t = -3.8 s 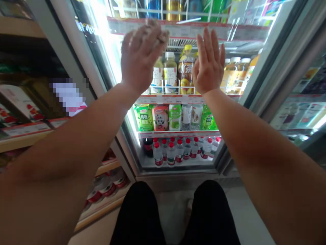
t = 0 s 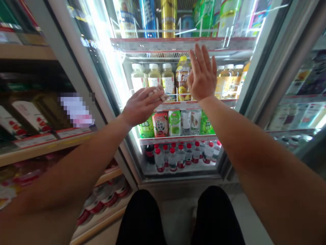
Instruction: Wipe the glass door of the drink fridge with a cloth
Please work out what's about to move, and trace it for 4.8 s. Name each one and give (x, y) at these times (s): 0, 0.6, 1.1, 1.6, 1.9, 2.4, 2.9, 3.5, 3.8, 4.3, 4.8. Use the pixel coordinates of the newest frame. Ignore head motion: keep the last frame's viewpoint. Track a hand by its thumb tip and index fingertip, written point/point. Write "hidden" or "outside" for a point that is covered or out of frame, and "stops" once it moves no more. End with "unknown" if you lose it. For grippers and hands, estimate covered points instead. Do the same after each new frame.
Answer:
beige patterned cloth: (157, 94) (172, 69) (172, 80) (171, 83) (163, 73) (169, 40) (200, 26) (178, 54) (198, 38) (186, 51) (177, 71)
left hand: (155, 104)/(165, 99) (168, 82)/(175, 68) (161, 95)/(165, 76) (148, 82)/(142, 59) (148, 82)/(143, 59) (153, 89)/(144, 60) (147, 82)/(141, 60) stops
right hand: (192, 74)/(188, 51) (182, 84)/(178, 63) (180, 91)/(171, 77) (176, 89)/(165, 78) (164, 89)/(153, 76) (171, 53)/(164, 37) (190, 42)/(196, 18) (179, 65)/(174, 46) (190, 53)/(189, 31) (182, 66)/(180, 46) (177, 80)/(171, 65)

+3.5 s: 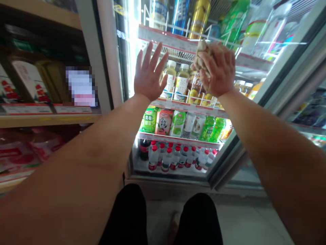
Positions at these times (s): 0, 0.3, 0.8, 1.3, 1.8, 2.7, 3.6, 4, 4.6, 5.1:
beige patterned cloth: (205, 58) (228, 48) (214, 56) (198, 73) (213, 61) (219, 64) (216, 69) (216, 70) (203, 82) (220, 67)
right hand: (203, 68)/(203, 49) (217, 60)/(221, 39) (206, 70)/(208, 51) (197, 82)/(194, 67) (206, 73)/(208, 57) (210, 73)/(214, 57) (206, 80)/(206, 62) (206, 81)/(209, 65) (204, 90)/(198, 78) (216, 76)/(215, 61)

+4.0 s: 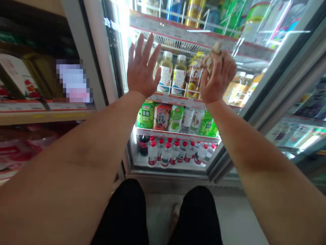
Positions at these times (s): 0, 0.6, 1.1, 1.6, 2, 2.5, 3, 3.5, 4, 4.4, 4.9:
beige patterned cloth: (214, 59) (200, 73) (218, 56) (231, 49) (220, 59) (216, 70) (218, 71) (221, 81) (226, 88) (240, 99) (230, 102)
right hand: (203, 72)/(207, 54) (201, 81)/(195, 69) (214, 66)/(213, 49) (225, 63)/(232, 43) (213, 74)/(215, 56) (211, 82)/(211, 65) (211, 83)/(213, 67) (214, 91)/(216, 77) (219, 96)/(219, 84) (234, 105)/(238, 93) (224, 108)/(228, 93)

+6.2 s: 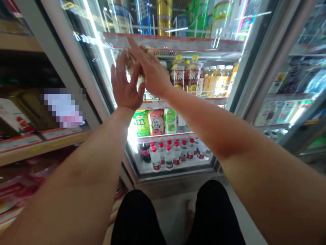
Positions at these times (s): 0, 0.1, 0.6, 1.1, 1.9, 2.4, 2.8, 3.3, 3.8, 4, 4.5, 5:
beige patterned cloth: (138, 61) (138, 67) (138, 77) (127, 53) (117, 20) (138, 23) (152, 30) (178, 50) (163, 43) (144, 36) (132, 57) (124, 60)
left hand: (147, 85)/(139, 62) (146, 84)/(140, 64) (148, 91)/(143, 83) (136, 69)/(140, 61) (119, 37)/(117, 10) (143, 40)/(147, 23) (152, 45)/(162, 28) (178, 58)/(188, 48) (162, 54)/(171, 45) (149, 52)/(156, 35) (139, 62)/(143, 51) (130, 66)/(134, 60)
right hand: (141, 70)/(123, 49) (141, 71)/(122, 45) (193, 69)/(189, 48) stops

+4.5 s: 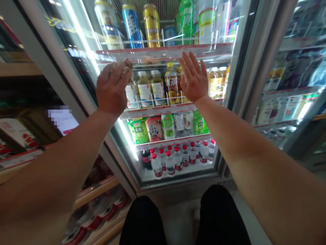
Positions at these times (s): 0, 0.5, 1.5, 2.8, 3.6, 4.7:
beige patterned cloth: (121, 71) (114, 75) (107, 80) hidden (153, 34) (152, 84)
left hand: (127, 75)/(132, 64) (119, 79)/(124, 73) (114, 90)/(118, 77) unknown

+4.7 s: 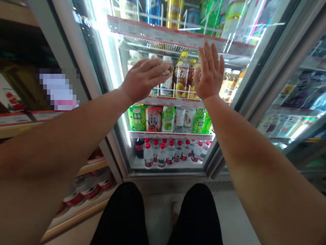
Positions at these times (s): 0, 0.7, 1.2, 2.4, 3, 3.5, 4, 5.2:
beige patterned cloth: (163, 69) (132, 47) (121, 57) (153, 29) (212, 47) (201, 61) (203, 28) (198, 23)
left hand: (162, 75)/(171, 71) (140, 63)/(144, 47) (124, 64)/(131, 54) (154, 32)/(161, 30) (204, 64)/(222, 29) (142, 57)/(139, 29) (145, 63)/(141, 31) (144, 63)/(141, 31)
right hand: (199, 70)/(196, 48) (199, 69)/(198, 48) (199, 70)/(195, 47) (199, 70)/(197, 47) (198, 68)/(202, 43) (195, 74)/(197, 56) (206, 45)/(207, 16) (190, 38)/(194, 4)

